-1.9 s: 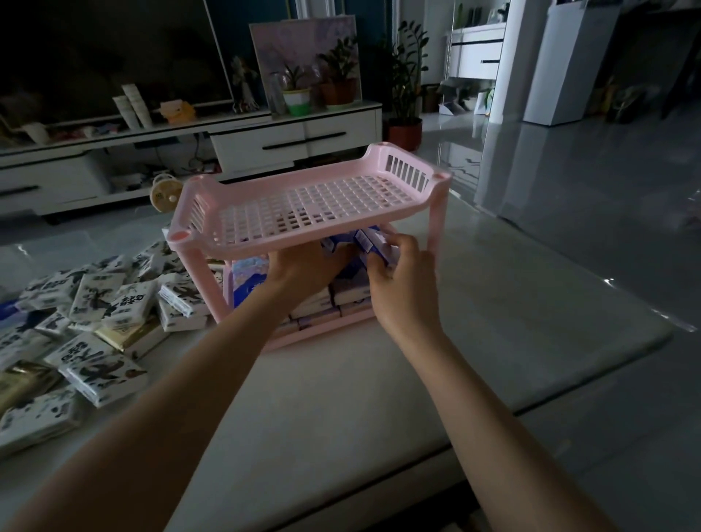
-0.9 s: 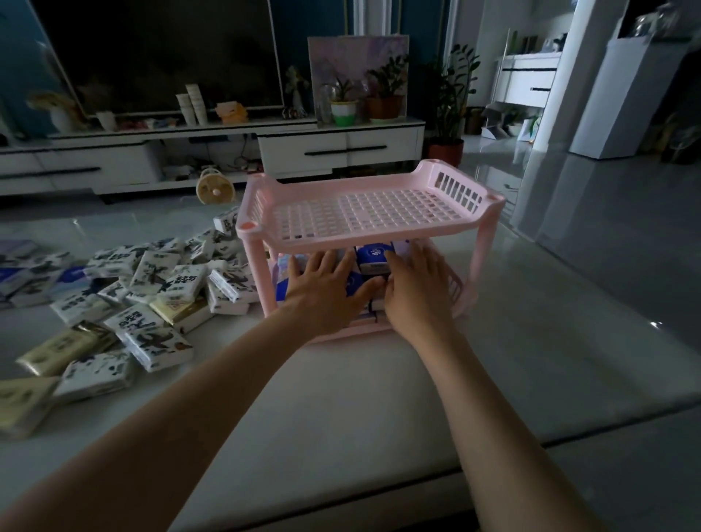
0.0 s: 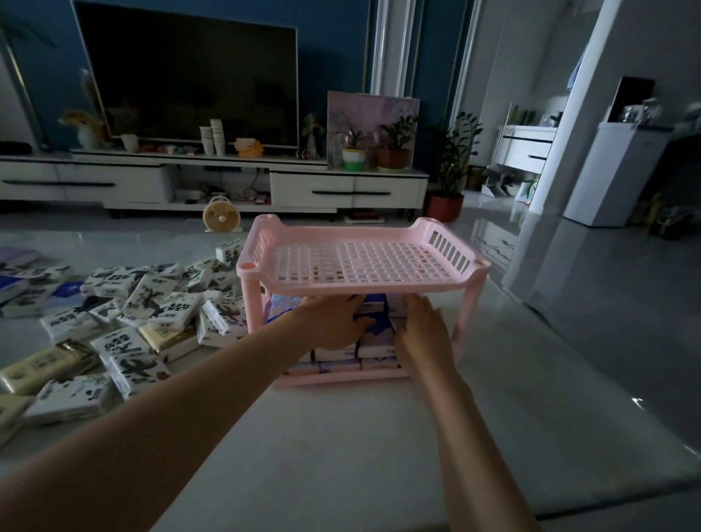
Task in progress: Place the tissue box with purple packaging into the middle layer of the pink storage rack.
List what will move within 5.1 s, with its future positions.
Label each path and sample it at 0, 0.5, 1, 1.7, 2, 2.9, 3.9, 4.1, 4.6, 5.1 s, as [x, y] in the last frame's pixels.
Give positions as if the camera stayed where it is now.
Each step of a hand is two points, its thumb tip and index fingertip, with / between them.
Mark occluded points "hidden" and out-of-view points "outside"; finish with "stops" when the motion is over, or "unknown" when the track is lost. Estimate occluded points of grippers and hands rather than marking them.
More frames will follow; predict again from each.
blue and purple tissue pack: hidden hidden hidden hidden hidden outside outside outside outside [55, 444]
lavender tissue pack: hidden hidden hidden outside outside outside outside outside [2, 330] [297, 382]
left hand: [368, 311]/[364, 288] [371, 311]/[370, 293] [203, 409]/[233, 398] outside outside outside outside outside outside [108, 435]/[100, 390]
right hand: [403, 317]/[405, 287] [394, 317]/[397, 285] [306, 372]/[280, 369] outside outside/[3, 260] [19, 302]/[34, 261] outside outside outside/[15, 304] [276, 387]/[304, 389]

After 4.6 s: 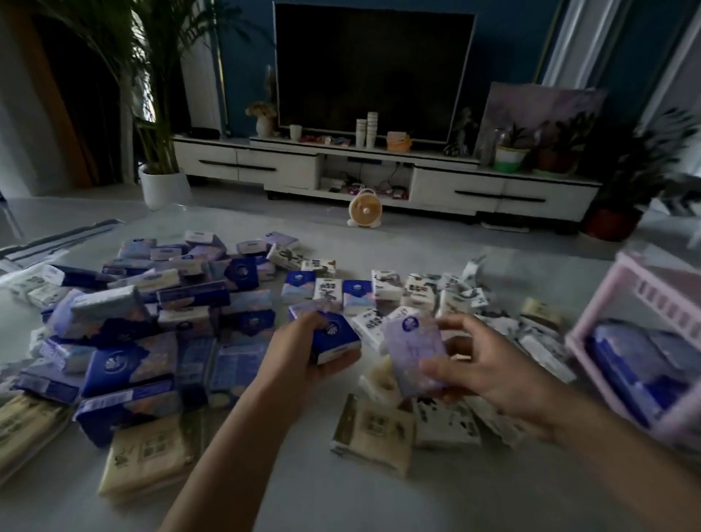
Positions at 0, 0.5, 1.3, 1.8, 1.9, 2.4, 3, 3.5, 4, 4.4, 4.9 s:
blue and purple tissue pack: [328, 332] [546, 522] outside outside outside outside outside outside stops
lavender tissue pack: [415, 353] outside outside outside stops
left hand: [334, 324]/[331, 320] [555, 512]/[538, 453] outside outside outside outside outside outside outside outside [513, 484]/[536, 456]
right hand: [416, 364]/[419, 326] outside outside outside outside outside outside outside outside outside outside

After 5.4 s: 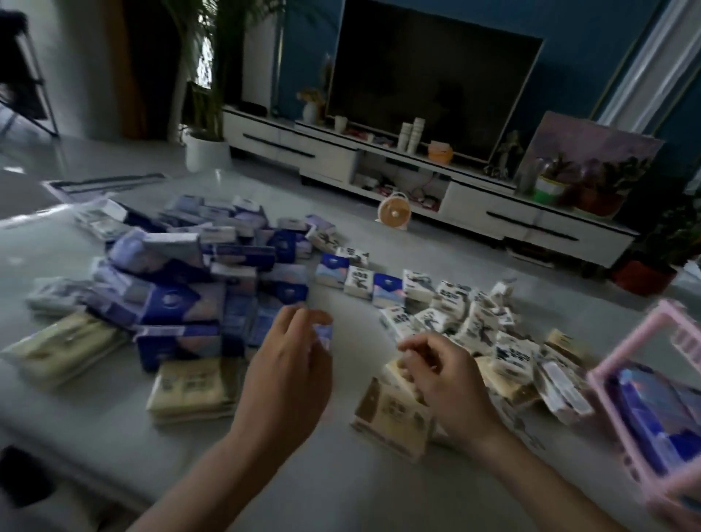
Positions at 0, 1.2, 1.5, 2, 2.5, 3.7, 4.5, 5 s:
blue and purple tissue pack: [285, 293] [302, 283] [270, 305] [227, 306] [285, 324] outside outside outside
blue and purple tissue pack: [243, 256] [243, 256] [243, 256] [241, 255] [336, 281] outside outside outside
left hand: [320, 335]/[335, 315] [325, 313]/[279, 254] [289, 308]/[241, 256] [251, 311]/[211, 268] [310, 339]/[274, 282] outside outside outside
right hand: [401, 348]/[393, 348] [307, 270]/[307, 267] [284, 256]/[280, 275] [264, 260]/[258, 247] [353, 286]/[348, 286] outside outside outside

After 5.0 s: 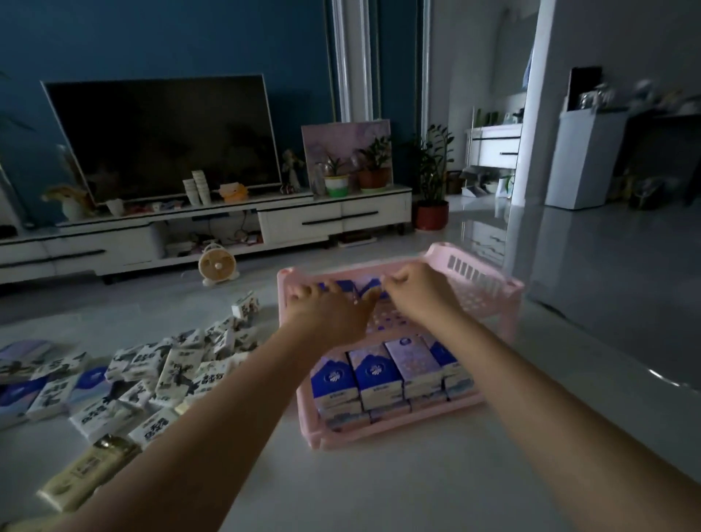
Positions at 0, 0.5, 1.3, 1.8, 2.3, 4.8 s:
blue and purple tissue pack: [90, 386] [90, 386] [90, 386] [90, 386] [87, 383] [341, 238]
blue and purple tissue pack: [16, 400] [16, 400] [16, 400] [16, 400] [16, 400] [434, 263]
left hand: [368, 304]/[353, 283] [357, 301]/[345, 304] [142, 475]/[163, 452] outside outside [345, 225]/[331, 215]
right hand: [383, 274]/[391, 292] [380, 287]/[366, 276] [261, 390]/[240, 379] outside [76, 402]/[87, 361] [413, 284]/[420, 242]

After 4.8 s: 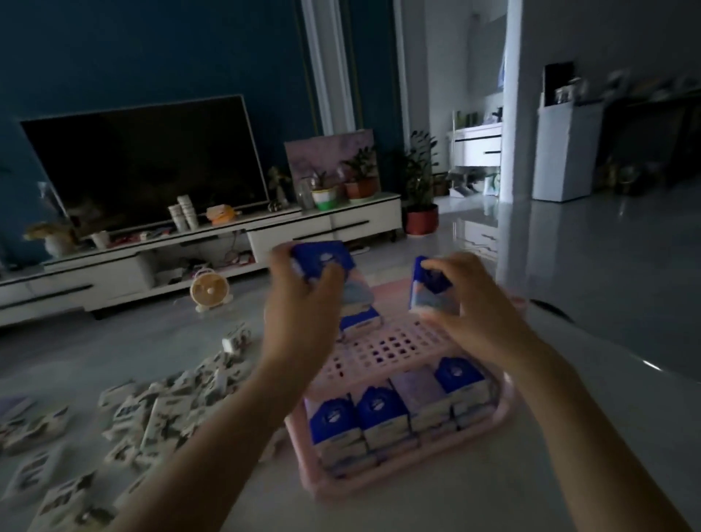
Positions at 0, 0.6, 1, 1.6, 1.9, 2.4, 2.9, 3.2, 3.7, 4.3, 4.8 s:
blue and purple tissue pack: [332, 272] [402, 298] [396, 297] stops
left hand: [335, 258]/[320, 248] [368, 309]/[343, 294] [375, 336]/[363, 293] [383, 338]/[367, 295] [392, 339]/[366, 295] [321, 475]/[333, 399] outside outside outside outside outside
right hand: [414, 311]/[417, 265] [397, 310]/[399, 282] [392, 313]/[393, 290] [415, 295]/[411, 308] [418, 295]/[420, 297] [392, 300]/[383, 290] [198, 511]/[162, 521] outside outside outside outside

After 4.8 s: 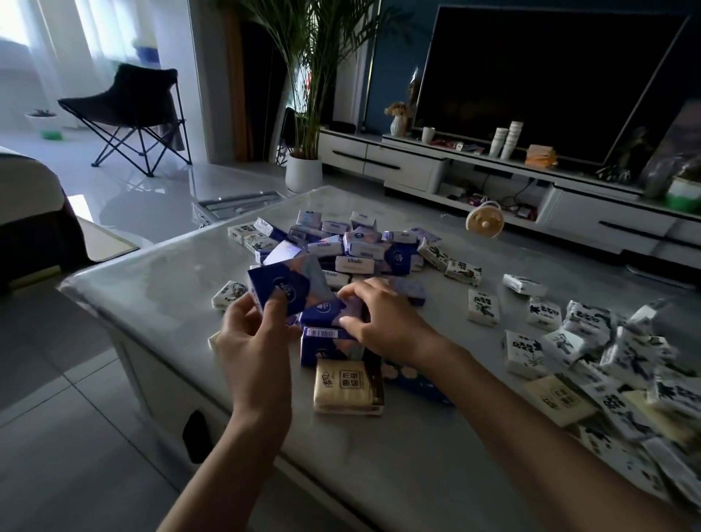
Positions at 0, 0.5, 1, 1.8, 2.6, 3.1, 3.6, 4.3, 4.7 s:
blue and purple tissue pack: [290, 285] [304, 295] [529, 401] outside outside outside hidden hidden hidden
blue and purple tissue pack: [332, 310] [379, 284] outside outside outside hidden hidden hidden hidden
blue and purple tissue pack: hidden hidden [386, 298] [386, 298] [386, 298] [386, 298] [386, 298] [331, 297] [316, 297]
left hand: [275, 289]/[273, 282] [286, 296]/[285, 284] [493, 397]/[495, 363] outside outside [650, 432]/[647, 405] [297, 342]/[300, 329] [312, 310]/[311, 293] [310, 288]/[317, 289]
right hand: [338, 316]/[336, 288] [376, 306]/[383, 284] outside outside outside outside [449, 376]/[436, 359] [344, 300]/[340, 288] [362, 265]/[360, 234]

